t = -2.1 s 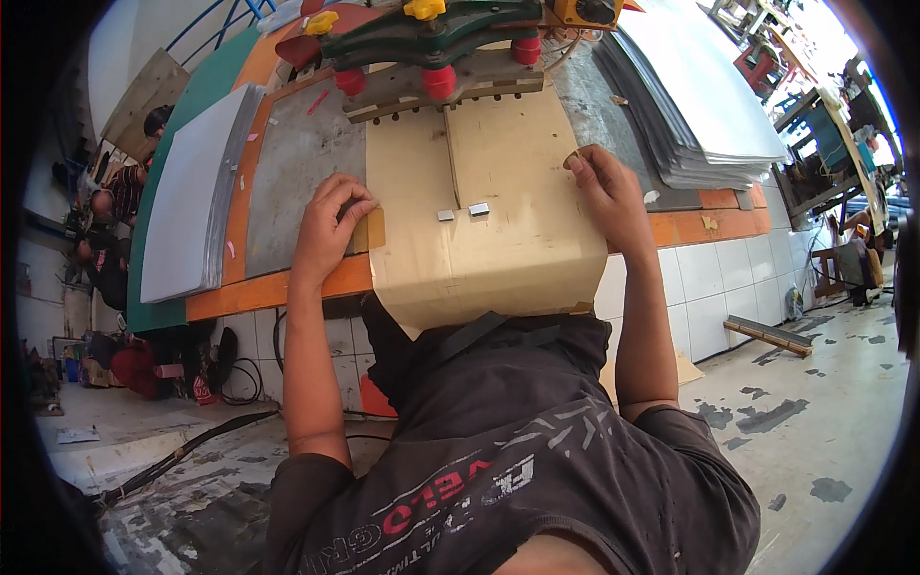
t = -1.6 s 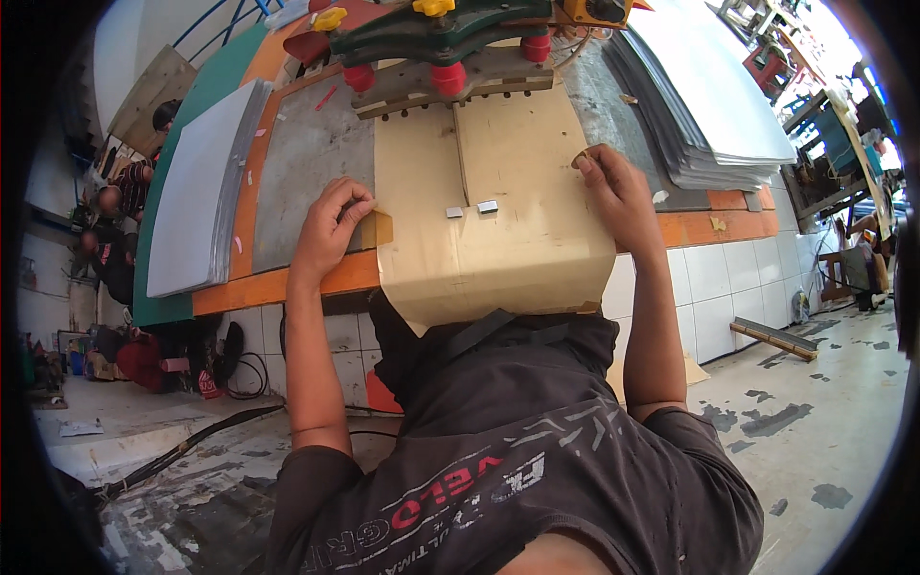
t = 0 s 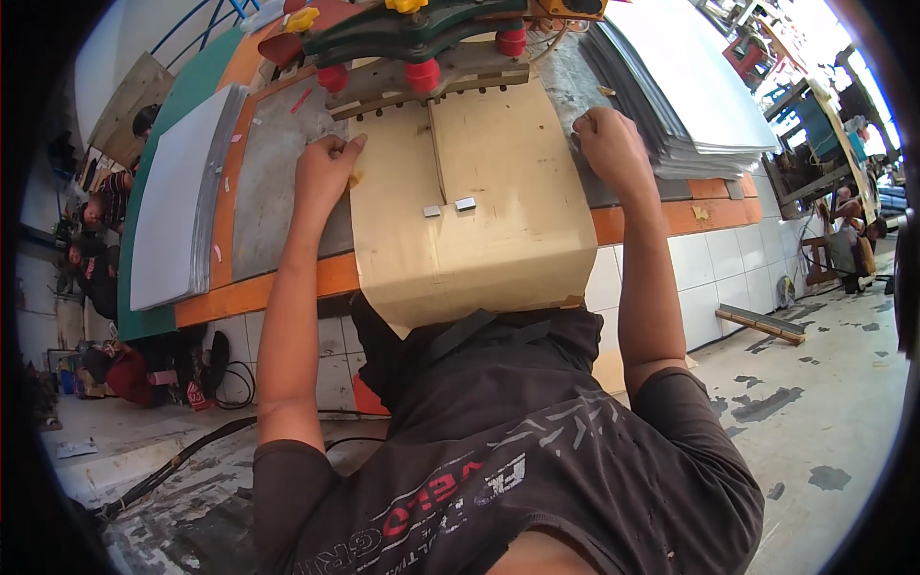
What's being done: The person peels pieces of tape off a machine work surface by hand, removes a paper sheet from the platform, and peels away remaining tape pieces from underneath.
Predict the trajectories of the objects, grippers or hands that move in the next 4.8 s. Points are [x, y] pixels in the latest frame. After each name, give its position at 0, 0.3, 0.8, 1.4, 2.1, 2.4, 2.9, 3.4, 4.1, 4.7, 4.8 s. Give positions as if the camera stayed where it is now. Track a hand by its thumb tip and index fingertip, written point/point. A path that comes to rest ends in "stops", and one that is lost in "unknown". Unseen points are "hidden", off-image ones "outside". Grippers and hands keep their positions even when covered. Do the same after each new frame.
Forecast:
crumpled wad of brown tape: [576, 132] [553, 108] hidden hidden hidden hidden hidden hidden hidden hidden hidden
right hand: [583, 115]/[588, 124] [553, 101]/[562, 103] [528, 65]/[545, 62] [528, 65]/[542, 60] [527, 65]/[539, 59] [527, 64]/[541, 58] [535, 59]/[550, 55] [541, 57]/[538, 47] [532, 45]/[532, 35] [511, 36]/[510, 27] [509, 34]/[507, 25]

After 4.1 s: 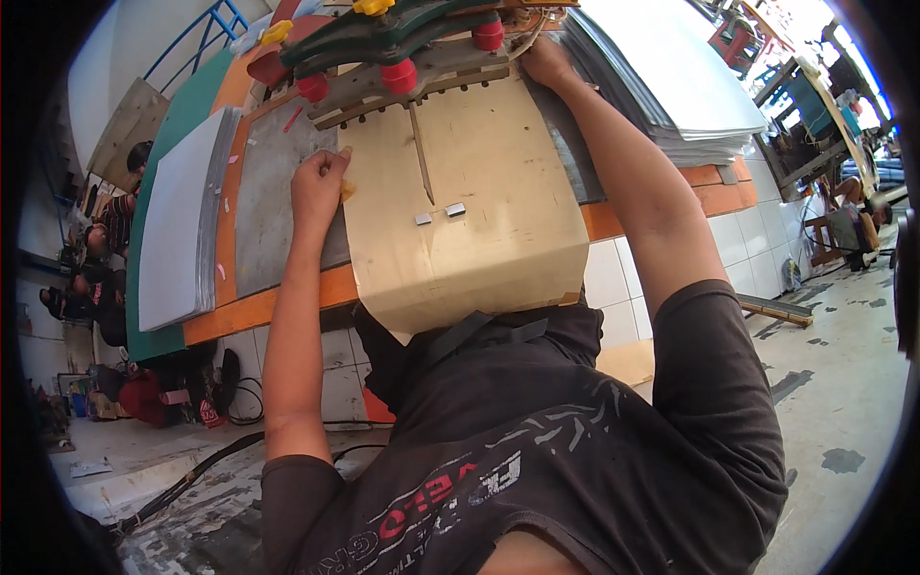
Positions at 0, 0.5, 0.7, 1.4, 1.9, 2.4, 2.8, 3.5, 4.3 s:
beige paper sheet: [459, 204] [459, 204] [459, 204] [459, 204] [459, 204] [459, 204] [459, 204] [457, 202] [488, 185]
left hand: [345, 150]/[338, 167] [343, 150]/[337, 167] [344, 150]/[338, 166] [341, 150]/[334, 166] [342, 151]/[335, 168] [342, 149]/[334, 165] [338, 151]/[332, 171] [342, 149]/[336, 169] [352, 224]/[340, 193]
right hand: [512, 47]/[512, 37] [490, 40]/[489, 32] [488, 38]/[486, 29] [488, 44]/[493, 38] [491, 53]/[493, 43] [496, 43]/[495, 39] [512, 57]/[512, 54] [569, 284]/[574, 281] [601, 158]/[578, 175]

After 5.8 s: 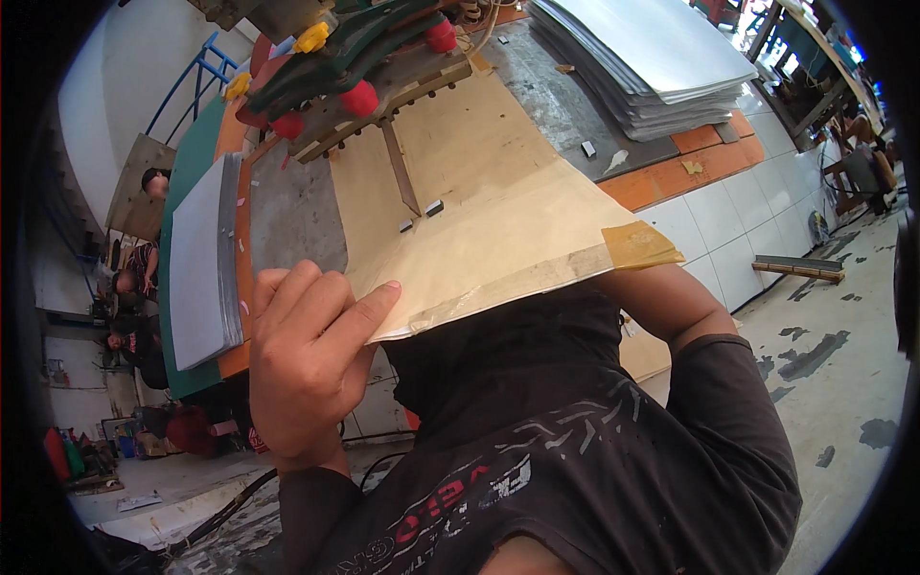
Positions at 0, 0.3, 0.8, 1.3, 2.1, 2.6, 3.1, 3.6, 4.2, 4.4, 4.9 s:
beige paper sheet: [467, 223] [468, 226] [470, 245] [467, 245] [460, 244] [454, 247] [429, 248] [394, 250] [321, 292] [312, 295] [299, 293]
left hand: [377, 326]/[389, 285] [370, 336]/[386, 294] [379, 384]/[379, 328] [348, 200]/[344, 224] [345, 198]/[338, 223] [341, 196]/[337, 221] [331, 190]/[330, 207] [299, 195]/[299, 214] [229, 279]/[233, 296] [222, 295]/[228, 315] [219, 294]/[220, 315]
right hand: [480, 218]/[459, 185] [481, 217]/[461, 183] [489, 211]/[473, 176] [488, 205]/[476, 172] [489, 203]/[483, 172] [594, 185]/[569, 198] [524, 247]/[540, 238] [494, 266]/[495, 256] [490, 275]/[492, 269] [492, 274]/[493, 267] [499, 265]/[501, 260]

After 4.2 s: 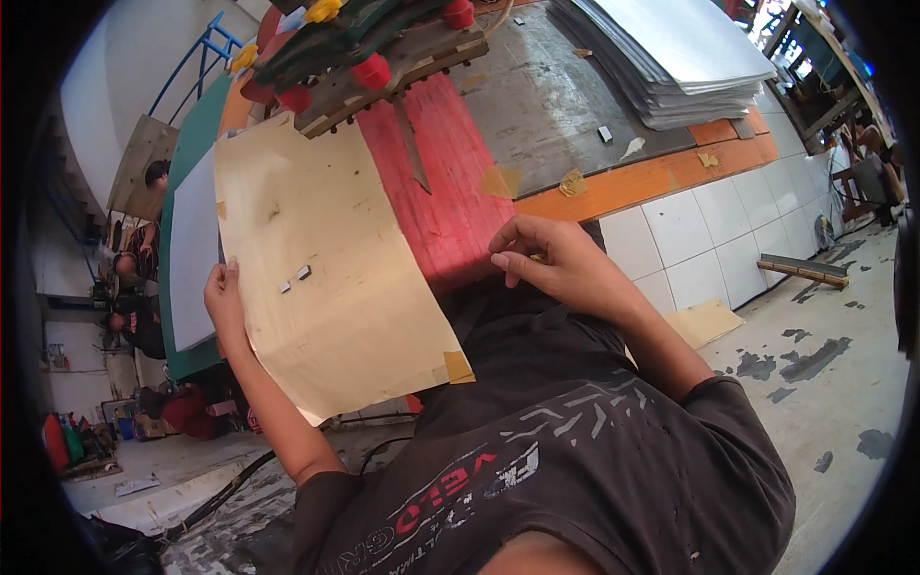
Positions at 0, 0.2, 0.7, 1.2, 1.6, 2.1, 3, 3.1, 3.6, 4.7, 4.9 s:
beige paper sheet: [325, 270] [314, 273] [303, 271] [289, 273] [259, 275] [264, 271] [254, 270] stops
translucent yellow tape piece: hidden [352, 155] [352, 155] [352, 155] [352, 155] [352, 155] [351, 160] [349, 160] [347, 161] [258, 185] [277, 231]
left hand: [231, 256]/[234, 273] [223, 272]/[228, 293] [220, 272]/[221, 294] [205, 278]/[205, 295] [185, 282]/[186, 297] [186, 277]/[181, 290] [344, 148]/[345, 137] [343, 144]/[346, 135] [352, 138]/[355, 137] [235, 179]/[226, 170] [244, 254]/[251, 206]
right hand: [502, 258]/[503, 252] [504, 257]/[505, 249] [513, 247]/[514, 242] [510, 249]/[511, 244] [511, 248]/[512, 242] [516, 218]/[518, 208] [512, 156]/[519, 151] [512, 155]/[519, 150] [513, 157]/[519, 153] [518, 160]/[524, 155] [470, 243]/[462, 192]

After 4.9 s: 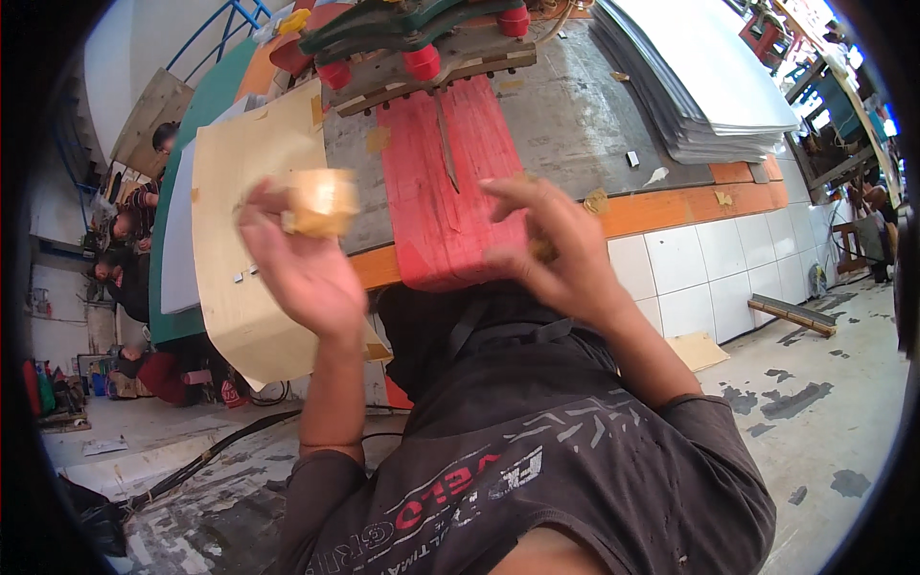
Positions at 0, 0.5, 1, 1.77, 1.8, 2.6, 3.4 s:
crumpled wad of brown tape: [542, 247] [571, 263] hidden hidden hidden hidden hidden
translucent yellow tape piece: [322, 201] [516, 260] [537, 177] [520, 182] [520, 182] [535, 180] [535, 180]
left hand: [259, 224]/[270, 174] [451, 262]/[461, 215] [343, 148]/[347, 135] [355, 102]/[346, 90] [351, 102]/[342, 91] [364, 98]/[364, 83] [374, 111]/[367, 94]
right hand: [495, 245]/[495, 193] [528, 254]/[532, 242] [560, 160]/[566, 164] stops

